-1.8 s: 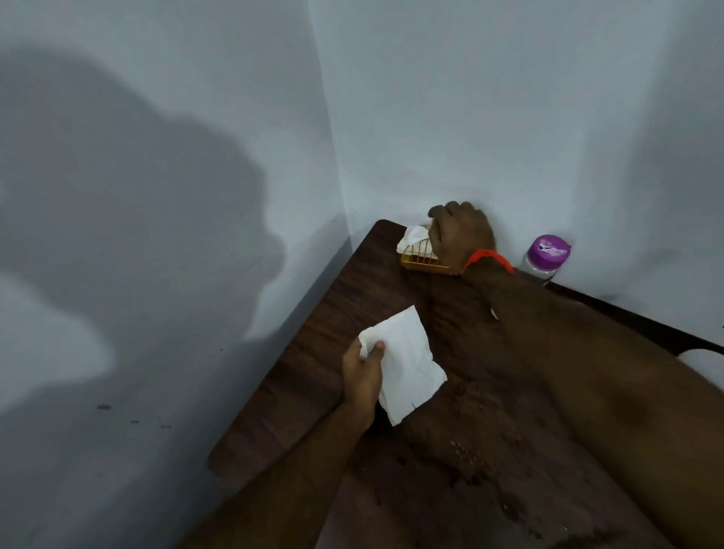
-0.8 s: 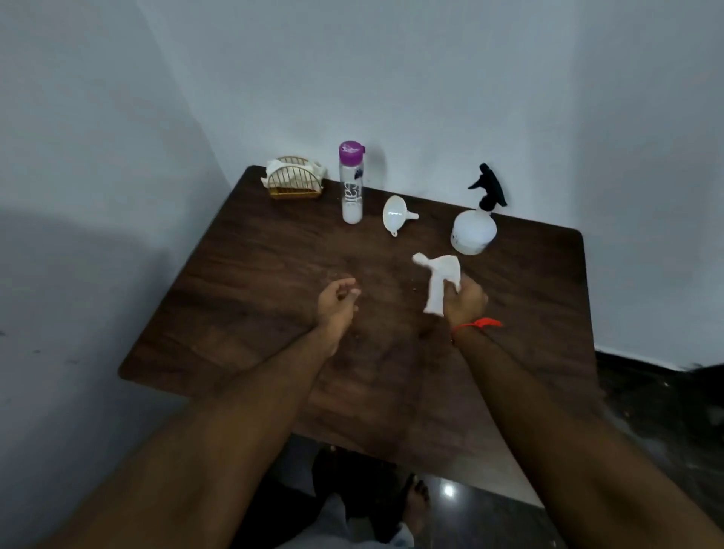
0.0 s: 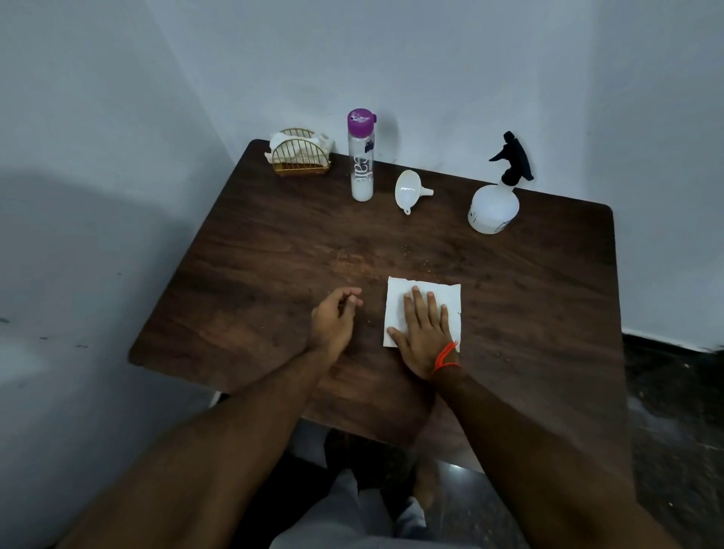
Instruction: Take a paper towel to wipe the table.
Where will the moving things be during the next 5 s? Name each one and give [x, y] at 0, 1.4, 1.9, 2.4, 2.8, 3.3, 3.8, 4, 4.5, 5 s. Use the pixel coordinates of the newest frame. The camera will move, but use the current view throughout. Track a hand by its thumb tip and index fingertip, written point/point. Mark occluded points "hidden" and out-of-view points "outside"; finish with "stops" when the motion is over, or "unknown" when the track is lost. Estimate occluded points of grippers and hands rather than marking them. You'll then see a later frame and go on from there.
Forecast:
white paper towel: [423, 314] [325, 265] [337, 281] [323, 282] [298, 293] [341, 306] [459, 271] [458, 263] [330, 238] [281, 314]
left hand: [350, 298]/[360, 291] [300, 275]/[309, 271] [291, 280]/[298, 273] [258, 292]/[266, 283] [244, 297]/[252, 289] [274, 291]/[283, 284] [306, 299]/[314, 293] [291, 300]/[300, 294] [248, 292]/[256, 285] [241, 286]/[250, 279]
right hand: [390, 328]/[408, 295] [305, 295]/[307, 267] [320, 314]/[315, 295] [311, 294]/[341, 276] [297, 313]/[296, 293] [347, 326]/[340, 304] [454, 282]/[471, 266] [445, 279]/[463, 267] [311, 264]/[333, 239] [274, 345]/[273, 314]

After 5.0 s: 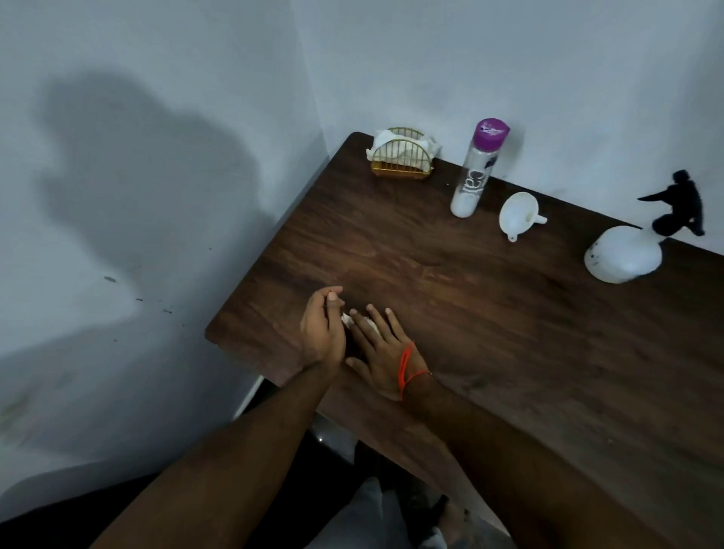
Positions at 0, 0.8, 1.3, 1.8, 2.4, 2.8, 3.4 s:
white paper towel: [358, 325] [518, 330] [377, 343] [477, 346] [596, 304] [461, 249] [377, 346]
left hand: [330, 294]/[338, 288] [370, 331]/[381, 325] [332, 326]/[346, 321] [367, 323]/[381, 318] [428, 327]/[439, 325] [390, 307]/[400, 303] [341, 311]/[353, 305]
right hand: [347, 357]/[348, 323] [485, 353]/[525, 334] [357, 378]/[371, 340] [479, 383]/[475, 352] [556, 317]/[589, 307] [430, 273]/[460, 250] [361, 368]/[354, 340]

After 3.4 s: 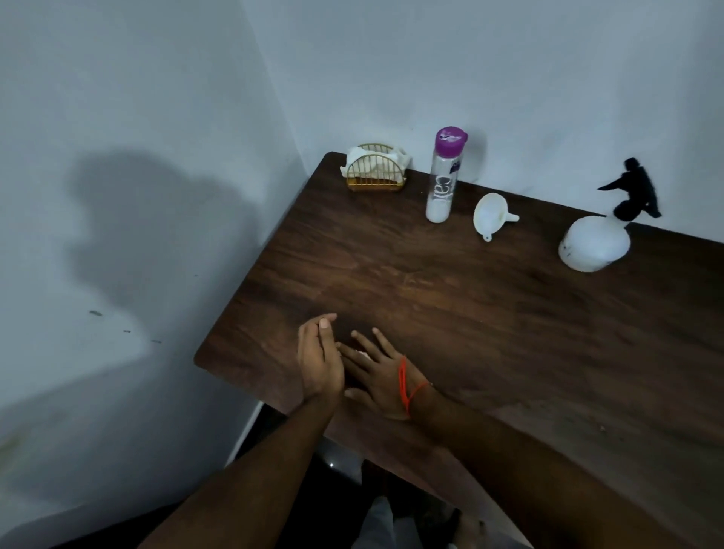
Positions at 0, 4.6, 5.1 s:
white paper towel: [363, 355] hidden [538, 396]
left hand: [320, 323]/[333, 315] [376, 308]/[390, 307] [520, 351]/[538, 357]

